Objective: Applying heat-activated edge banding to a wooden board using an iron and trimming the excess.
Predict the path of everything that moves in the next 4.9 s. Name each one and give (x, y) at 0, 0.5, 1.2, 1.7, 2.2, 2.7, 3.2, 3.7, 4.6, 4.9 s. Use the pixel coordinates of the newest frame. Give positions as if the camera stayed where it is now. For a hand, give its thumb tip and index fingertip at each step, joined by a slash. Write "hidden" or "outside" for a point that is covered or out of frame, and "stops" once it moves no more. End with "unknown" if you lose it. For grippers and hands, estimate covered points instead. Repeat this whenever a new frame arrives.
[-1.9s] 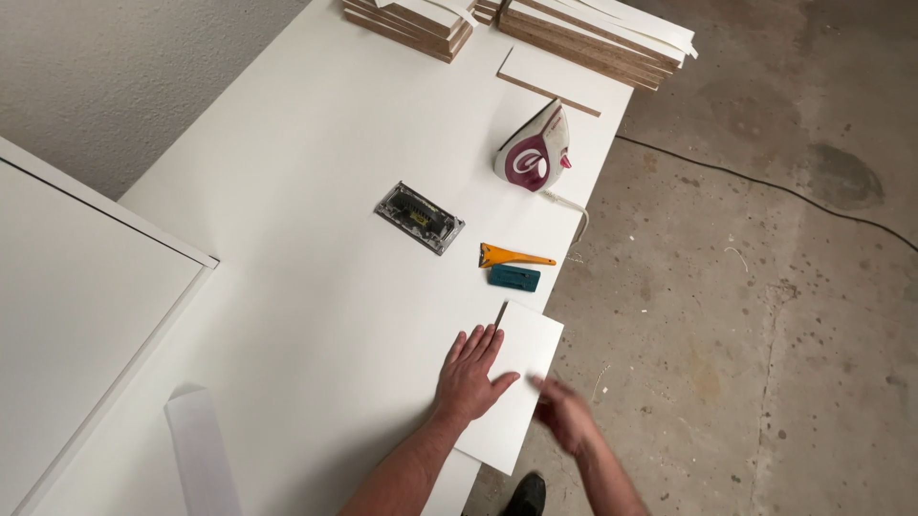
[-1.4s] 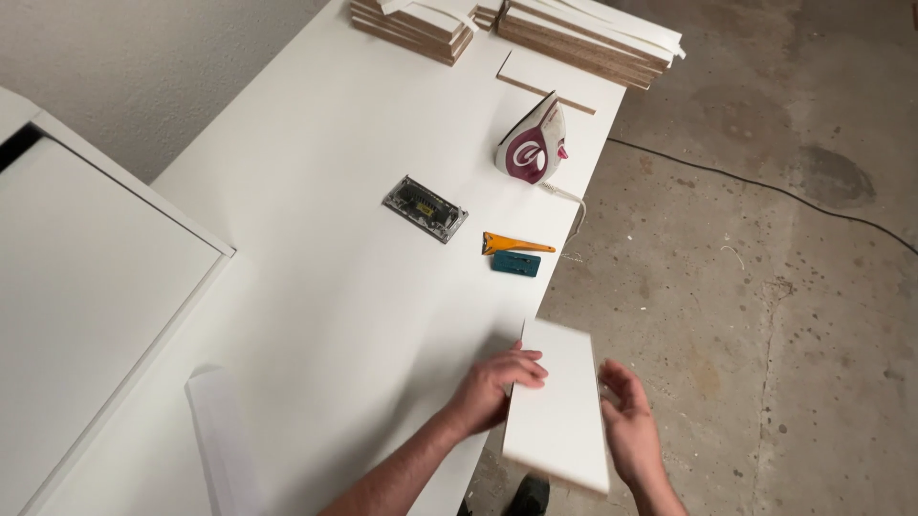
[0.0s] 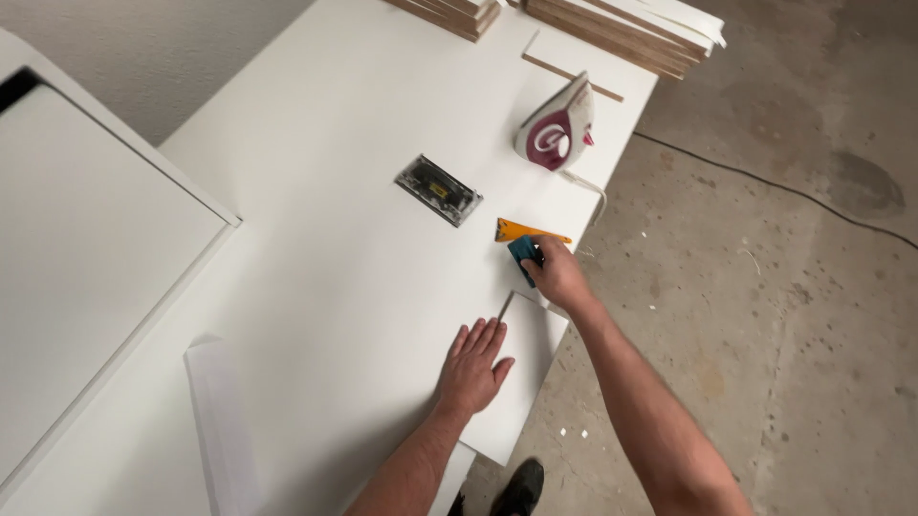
teal edge trimmer: (526, 258) (521, 495) (510, 475) (541, 409) (625, 300) (594, 380) (549, 279) (515, 238) stops
black-handled sanding block: (438, 191) (438, 191) (438, 191) (438, 191) (438, 191) (438, 191) (438, 191) (436, 189) (535, 440) (562, 372)
right hand: (528, 272)/(535, 245) (530, 485)/(532, 463) (518, 470)/(524, 453) (546, 405)/(547, 391) (625, 294)/(633, 296) (585, 371)/(583, 359) (546, 287)/(549, 251) (446, 197)/(451, 167) (550, 438)/(552, 431) (571, 369)/(568, 372)

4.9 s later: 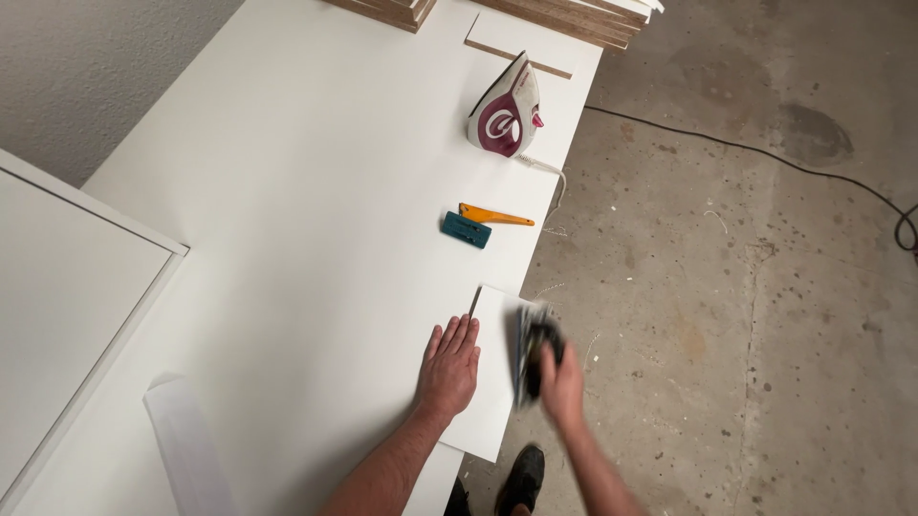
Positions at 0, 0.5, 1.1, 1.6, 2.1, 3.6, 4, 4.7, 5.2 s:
black-handled sanding block: (535, 355) (530, 362) (503, 442) (499, 452) (361, 299) (369, 326) stops
orange scraper: (492, 216) (492, 216) (492, 216) (492, 216) (492, 216) (498, 444) (529, 350) (519, 377) (504, 432)
right hand: (543, 352)/(542, 355) (539, 350)/(543, 353) (513, 424)/(524, 425) (508, 430)/(520, 427) (364, 308)/(373, 298) (502, 435)/(486, 439) (533, 340)/(518, 343) (516, 385)/(508, 381) (503, 432)/(496, 424)

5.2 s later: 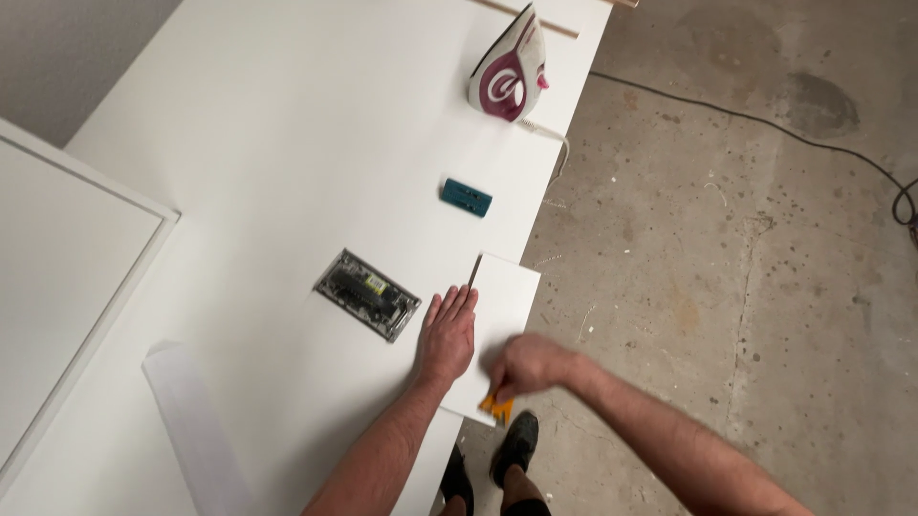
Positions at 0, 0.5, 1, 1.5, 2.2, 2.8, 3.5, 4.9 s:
black-handled sanding block: (367, 295) (367, 295) (367, 295) (367, 295) (512, 393) (512, 366) (521, 359) (379, 290)
orange scraper: (501, 396) (538, 384) (552, 290) (497, 177) stops
right hand: (500, 396)/(493, 388) (506, 380)/(518, 364) (531, 289)/(535, 296) (499, 178)/(505, 168) (526, 376)/(530, 366) (524, 361)/(529, 347) (527, 346)/(536, 347) (502, 375)/(492, 365)

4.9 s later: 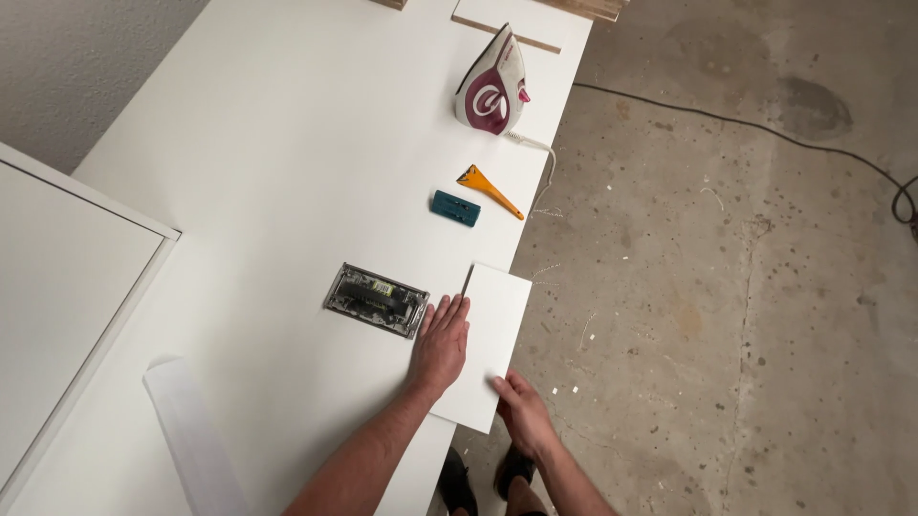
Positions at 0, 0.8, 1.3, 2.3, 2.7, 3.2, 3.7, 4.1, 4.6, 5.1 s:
black-handled sanding block: (376, 300) (376, 300) (376, 300) (505, 393) (492, 425) (490, 421) (493, 399) (486, 426) (355, 303) (354, 314)
left hand: (468, 323)/(468, 297) (461, 340)/(468, 319) (465, 333)/(459, 306) (469, 318)/(469, 290) stops
right hand: (497, 379)/(488, 371) (526, 324)/(521, 321) (482, 307)/(498, 292) (521, 382)/(520, 382) (509, 399)/(510, 398) (502, 399)/(507, 397) (501, 376)/(507, 382) (493, 400)/(504, 404) (352, 290)/(362, 288) (481, 183)/(493, 171)

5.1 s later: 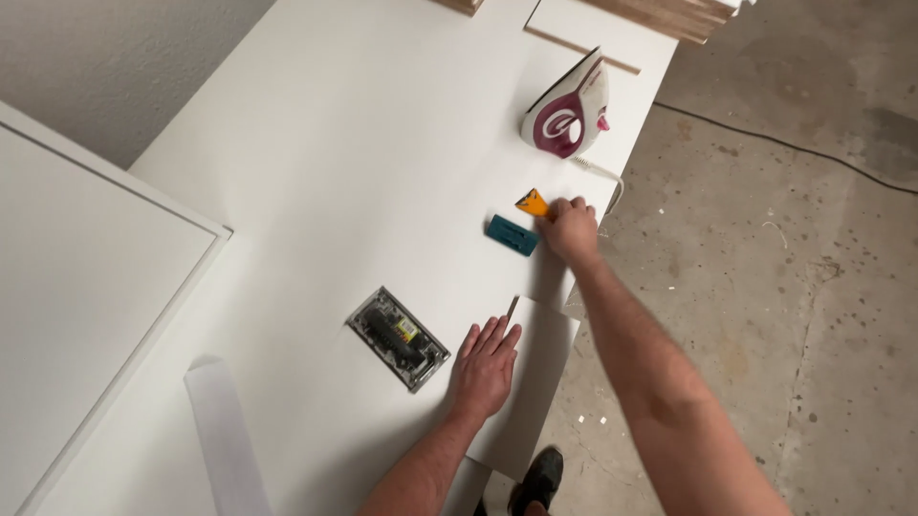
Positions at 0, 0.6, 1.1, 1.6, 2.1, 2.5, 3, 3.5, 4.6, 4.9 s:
black-handled sanding block: (397, 338) (397, 338) (397, 338) (397, 338) (397, 338) (397, 338) (397, 338) (397, 338) (541, 490) (570, 363)
orange scraper: (548, 214) (522, 492) (572, 365) (583, 362) (546, 434) (533, 470) (517, 502) (597, 271) (571, 212) (571, 212)
right hand: (544, 216)/(558, 204) (526, 482)/(515, 490) (581, 351)/(565, 353) (579, 369)/(572, 360) (543, 440)/(537, 430) (528, 472)/(523, 459) (532, 475)/(524, 488) (593, 260)/(594, 260) (560, 486)/(565, 467) (582, 362)/(586, 348)

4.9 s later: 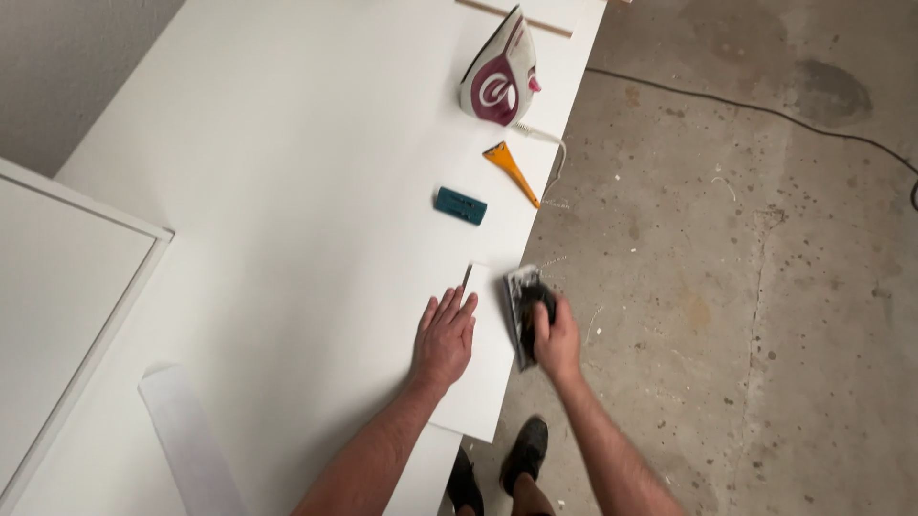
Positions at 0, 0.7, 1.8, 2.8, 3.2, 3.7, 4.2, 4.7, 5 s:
small white laminated board: (480, 351) (481, 343) (482, 347) (482, 344) (490, 352) (571, 285) (407, 230) (369, 301) (375, 263)
black-handled sanding block: (531, 315) (496, 414) (507, 466) (310, 487) (335, 512) stops
left hand: (472, 316)/(476, 292) (469, 313)/(477, 294) (461, 315)/(474, 293) (467, 310)/(475, 291) (481, 318)/(464, 297) (572, 296)/(527, 307) (376, 231)/(372, 235) (357, 338)/(279, 379) (371, 295)/(355, 309)
right hand: (541, 312)/(545, 299) (507, 398)/(514, 387) (519, 465)/(520, 454) (422, 489)/(425, 477) (498, 395)/(498, 394) (797, 144)/(713, 148) unknown

